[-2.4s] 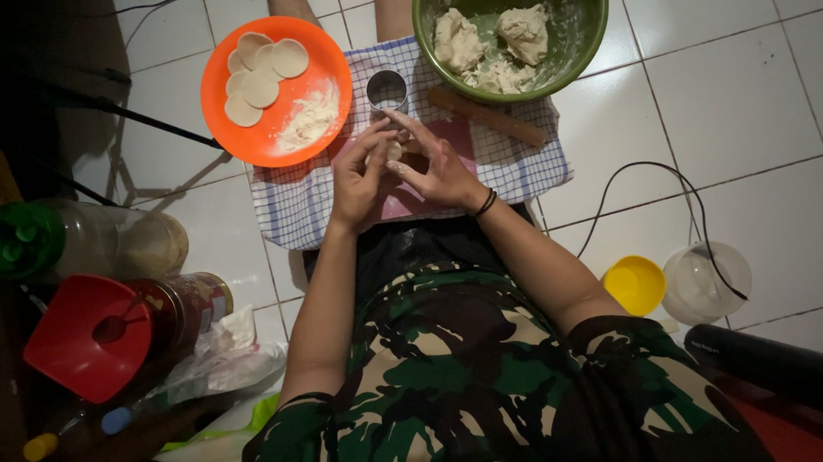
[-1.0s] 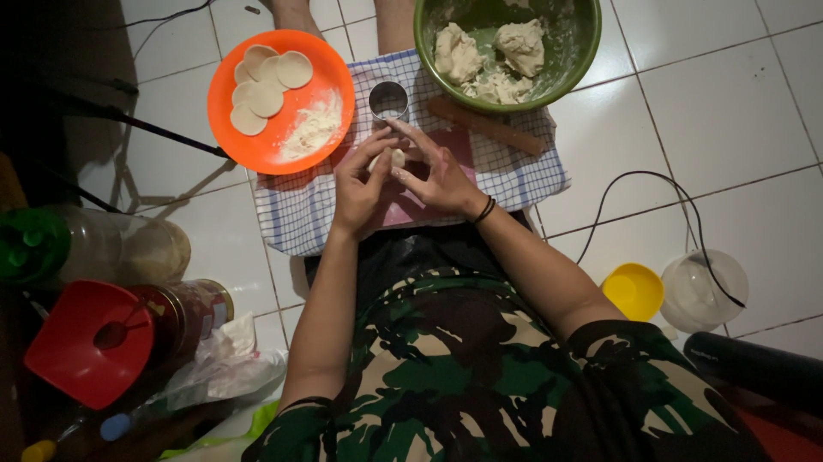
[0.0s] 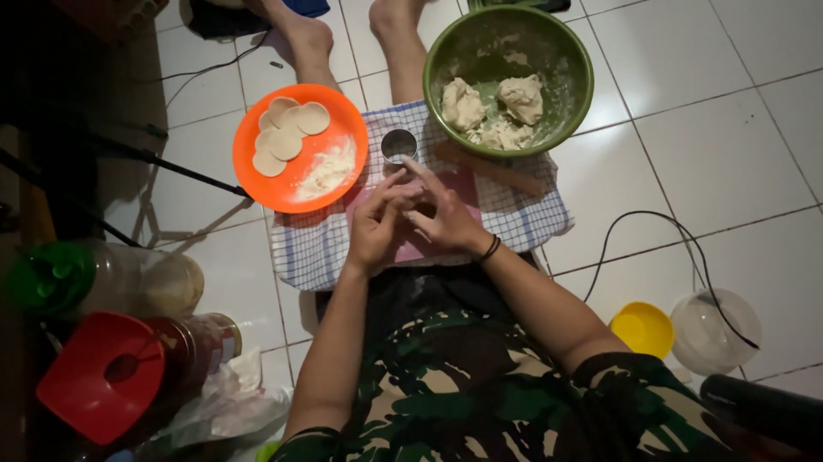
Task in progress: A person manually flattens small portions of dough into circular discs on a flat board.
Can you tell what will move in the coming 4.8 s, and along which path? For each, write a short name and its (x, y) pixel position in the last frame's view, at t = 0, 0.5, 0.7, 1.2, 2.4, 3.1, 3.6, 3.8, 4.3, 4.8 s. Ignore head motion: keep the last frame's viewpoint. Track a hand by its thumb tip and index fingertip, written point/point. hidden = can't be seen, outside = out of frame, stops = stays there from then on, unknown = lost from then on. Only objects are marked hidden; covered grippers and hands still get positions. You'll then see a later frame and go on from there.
left hand: (404, 196)/(416, 195) (401, 199)/(414, 186) (404, 196)/(415, 191) (401, 194)/(408, 189) (400, 199)/(414, 194) (396, 195)/(408, 183) (400, 194)/(410, 183) (398, 194)/(410, 184) (398, 195)/(405, 179) (402, 197)/(402, 181)
right hand: (404, 220)/(400, 161) (402, 224)/(397, 164) (404, 217)/(401, 159) (403, 228)/(398, 165) (404, 216)/(394, 163) (410, 206)/(401, 161) (409, 200)/(400, 164) (405, 201)/(396, 163) (406, 213)/(406, 154) (404, 212)/(409, 153)

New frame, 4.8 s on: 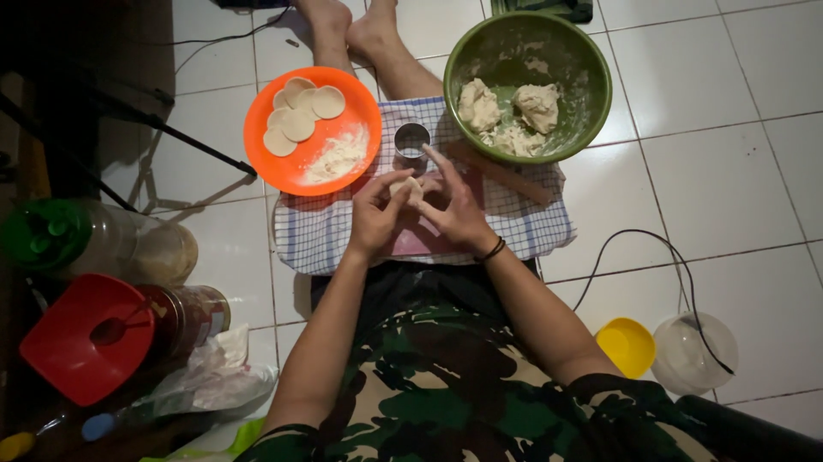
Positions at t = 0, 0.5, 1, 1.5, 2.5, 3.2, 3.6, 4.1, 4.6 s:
right hand: (413, 206)/(424, 147) (407, 216)/(409, 158) (403, 223)/(406, 161) (407, 213)/(410, 158) (405, 221)/(405, 159) (403, 220)/(412, 158) (410, 214)/(415, 161) (410, 203)/(414, 164) (411, 207)/(418, 152)

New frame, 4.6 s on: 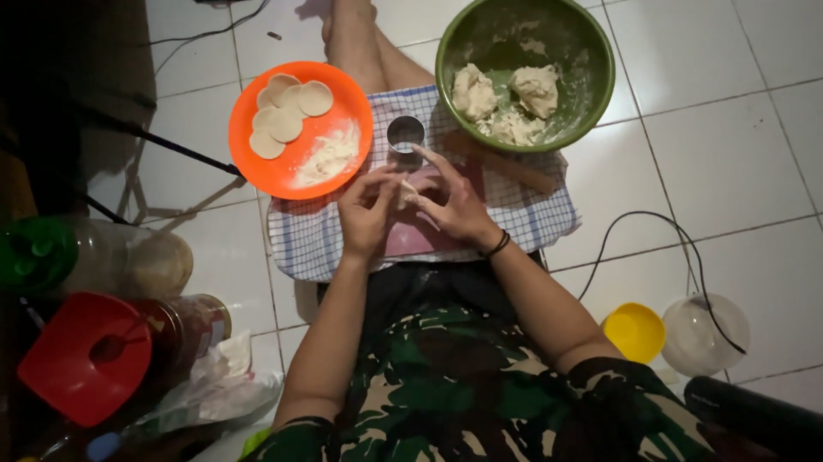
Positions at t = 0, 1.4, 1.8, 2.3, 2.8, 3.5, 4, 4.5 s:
left hand: (398, 181)/(398, 175) (406, 188)/(408, 162) (393, 183)/(415, 173) (395, 183)/(414, 175) (399, 185)/(407, 172) (406, 188)/(419, 187) (411, 189)/(415, 184) (410, 184)/(407, 170)

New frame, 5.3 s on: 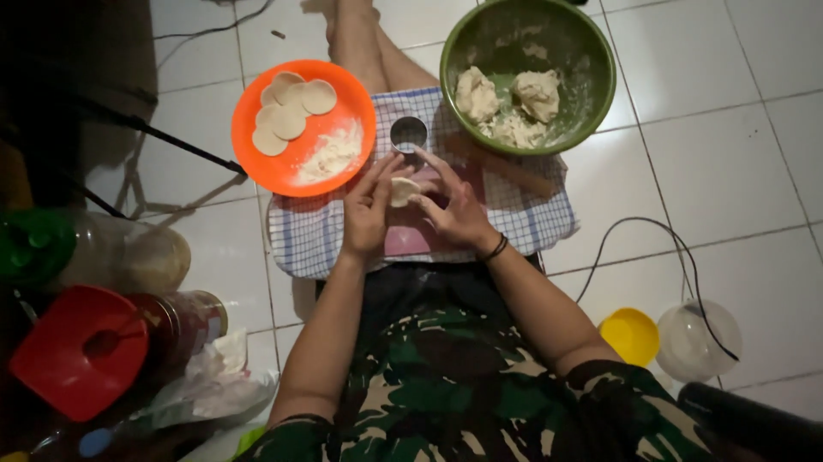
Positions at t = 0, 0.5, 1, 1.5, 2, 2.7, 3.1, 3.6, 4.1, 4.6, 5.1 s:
left hand: (388, 177)/(393, 152) (404, 187)/(410, 170) (406, 191)/(410, 177) (403, 190)/(409, 160) (399, 188)/(406, 157) (398, 189)/(392, 151) (396, 184)/(396, 149) (395, 187)/(388, 150) (396, 185)/(393, 154) (402, 184)/(401, 162) (410, 192)/(409, 187)
right hand: (407, 204)/(413, 156) (410, 199)/(416, 147) (415, 205)/(417, 146) (411, 209)/(419, 148) (408, 207)/(423, 142) (412, 198)/(430, 130) (411, 200)/(430, 138) (406, 208)/(419, 143) (411, 209)/(418, 150) (412, 208)/(421, 146) (411, 213)/(410, 154)

